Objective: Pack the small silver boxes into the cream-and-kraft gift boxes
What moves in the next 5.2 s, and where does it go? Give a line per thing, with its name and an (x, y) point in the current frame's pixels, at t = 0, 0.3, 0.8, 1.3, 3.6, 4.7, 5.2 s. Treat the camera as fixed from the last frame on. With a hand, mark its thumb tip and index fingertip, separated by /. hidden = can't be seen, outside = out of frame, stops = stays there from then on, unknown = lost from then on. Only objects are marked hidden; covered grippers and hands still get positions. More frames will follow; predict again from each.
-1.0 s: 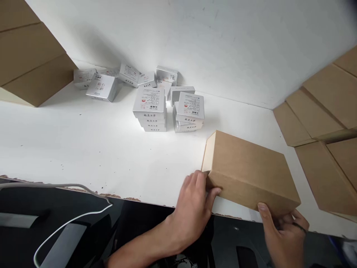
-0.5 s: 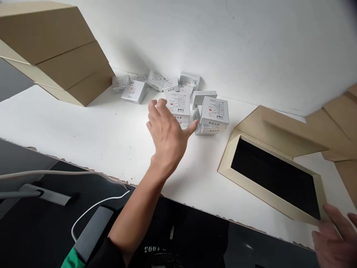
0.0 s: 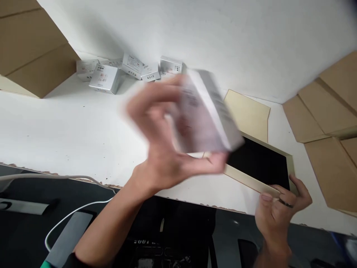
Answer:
cream-and-kraft gift box: (257, 164) (257, 161) (254, 162) (251, 162) (253, 164) (250, 163) (248, 163)
small silver box: (223, 131) (267, 153) (229, 159) (229, 159) hidden hidden hidden
small silver box: (158, 100) (158, 100) (158, 100) (163, 99) hidden (266, 173) (266, 173)
small silver box: (159, 115) (159, 115) (159, 115) hidden (241, 168) (228, 161) (228, 161)
small silver box: (162, 120) (162, 120) (162, 120) (162, 120) (162, 120) (162, 120) (161, 108)
right hand: (262, 192)/(267, 187) (277, 198)/(270, 190) (279, 202)/(270, 189) (262, 190)/(271, 192) (255, 186)/(272, 189) (278, 197)/(277, 177) unknown

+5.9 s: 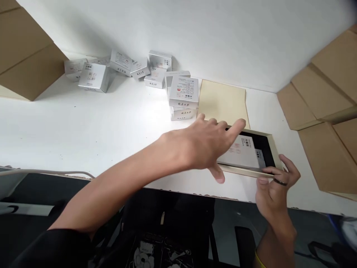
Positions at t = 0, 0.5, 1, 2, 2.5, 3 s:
cream-and-kraft gift box: (243, 151) (233, 149) (233, 149) (233, 149) (231, 157) (226, 156)
small silver box: (220, 152) (220, 152) (223, 152) (212, 160) stops
small silver box: (240, 152) (254, 147) (250, 155) (243, 163) (247, 164) (247, 164)
left hand: (218, 171)/(237, 132) (226, 170)/(226, 145) (224, 167)/(236, 146) (210, 183)/(219, 160) (188, 204)/(198, 194) (188, 200)/(192, 188)
right hand: (258, 178)/(263, 172) (278, 185)/(296, 164) (236, 172)/(232, 152) (241, 190)/(231, 165) (224, 96)/(224, 85) (220, 96)/(223, 89)

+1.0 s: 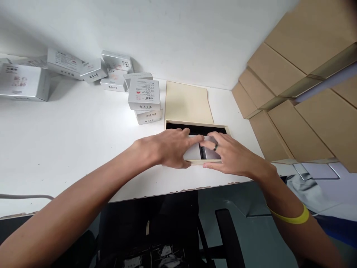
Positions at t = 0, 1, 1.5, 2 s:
cream-and-kraft gift box: (198, 143) (198, 143) (199, 153) (196, 153)
small silver box: (191, 150) (179, 160) stops
small silver box: (212, 148) (207, 156) stops
left hand: (192, 163)/(201, 142) (176, 182)/(181, 158) (160, 208)/(168, 196) (160, 204)/(160, 192)
right hand: (205, 165)/(200, 147) (210, 180)/(201, 159) (188, 98)/(187, 87) (185, 98)/(188, 91)

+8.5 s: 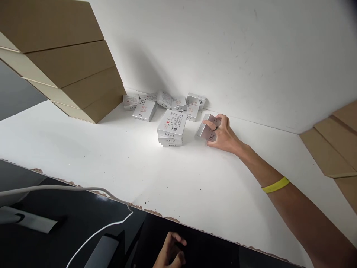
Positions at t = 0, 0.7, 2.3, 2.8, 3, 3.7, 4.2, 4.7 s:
small silver box: (208, 129) (215, 143) (139, 156) stops
small silver box: (192, 112) (192, 112) (191, 113) (189, 115) (194, 120) (204, 190) (162, 169) (142, 148)
left hand: (179, 250)/(180, 244) (187, 253)/(184, 244) (176, 251)/(172, 245) (177, 245)/(174, 238) (186, 266)/(182, 256) (192, 185)/(204, 172) (162, 184)/(156, 150) (145, 168)/(148, 132)
right hand: (207, 142)/(204, 123) (217, 152)/(219, 138) (188, 126)/(195, 107) (185, 127)/(192, 114) (190, 133)/(200, 117) (212, 175)/(210, 182) (208, 179)/(198, 186) (209, 173)/(201, 185)

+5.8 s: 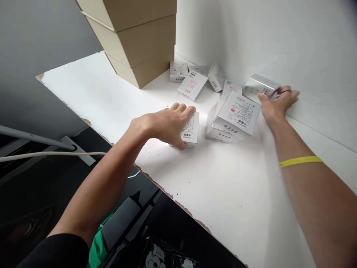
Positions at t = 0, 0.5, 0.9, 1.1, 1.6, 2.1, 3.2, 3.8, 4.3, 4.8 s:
small silver box: (189, 129) (179, 133) stops
small silver box: (261, 89) (205, 90) (180, 126) (182, 127) (189, 128) (188, 131) (178, 127) stops
small silver box: (192, 85) (192, 85) (192, 85) (192, 85) (193, 87) (193, 89) (226, 171) (197, 130) (194, 119) (193, 115)
left hand: (186, 149)/(193, 117) (190, 155)/(170, 87) (180, 152)/(177, 110) (178, 151)/(180, 108) (185, 156)/(180, 110) (183, 155)/(172, 112) unknown
right hand: (257, 90)/(268, 93) (221, 95)/(212, 88) (181, 145)/(184, 121) (189, 94)/(197, 75) unknown

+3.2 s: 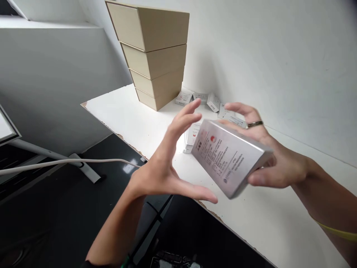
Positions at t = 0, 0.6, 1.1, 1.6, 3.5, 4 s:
stack of small silver boxes: (231, 117) (231, 117) (231, 117) (231, 117) (220, 128) (221, 127)
small silver box: (230, 158) (209, 141) (206, 133) (204, 130) (194, 120) (194, 120)
left hand: (219, 197)/(218, 122) (200, 128)/(203, 123) (206, 154)/(206, 123) (204, 153)/(202, 117) (221, 245)/(220, 235) (223, 254)/(222, 245)
right hand: (241, 182)/(223, 109) (273, 158)/(244, 156) (282, 195)/(256, 183) (263, 165)/(268, 151) (223, 146)/(233, 120) (208, 149)/(235, 135)

